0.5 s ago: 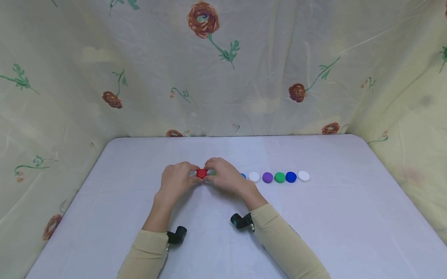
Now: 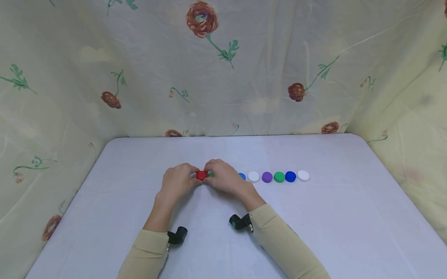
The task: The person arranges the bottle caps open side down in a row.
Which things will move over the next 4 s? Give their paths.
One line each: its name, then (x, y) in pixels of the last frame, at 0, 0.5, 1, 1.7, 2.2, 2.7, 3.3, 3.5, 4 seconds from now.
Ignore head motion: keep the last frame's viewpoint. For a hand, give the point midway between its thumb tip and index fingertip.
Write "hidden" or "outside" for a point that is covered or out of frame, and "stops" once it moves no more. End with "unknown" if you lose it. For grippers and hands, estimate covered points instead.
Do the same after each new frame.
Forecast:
left hand: (207, 175) (206, 175) (206, 175) (206, 175) (207, 174) (209, 168) (212, 160) (212, 160) unknown
right hand: (210, 175) (210, 175) (211, 174) (211, 174) (211, 171) (213, 164) (224, 159) (227, 157) unknown

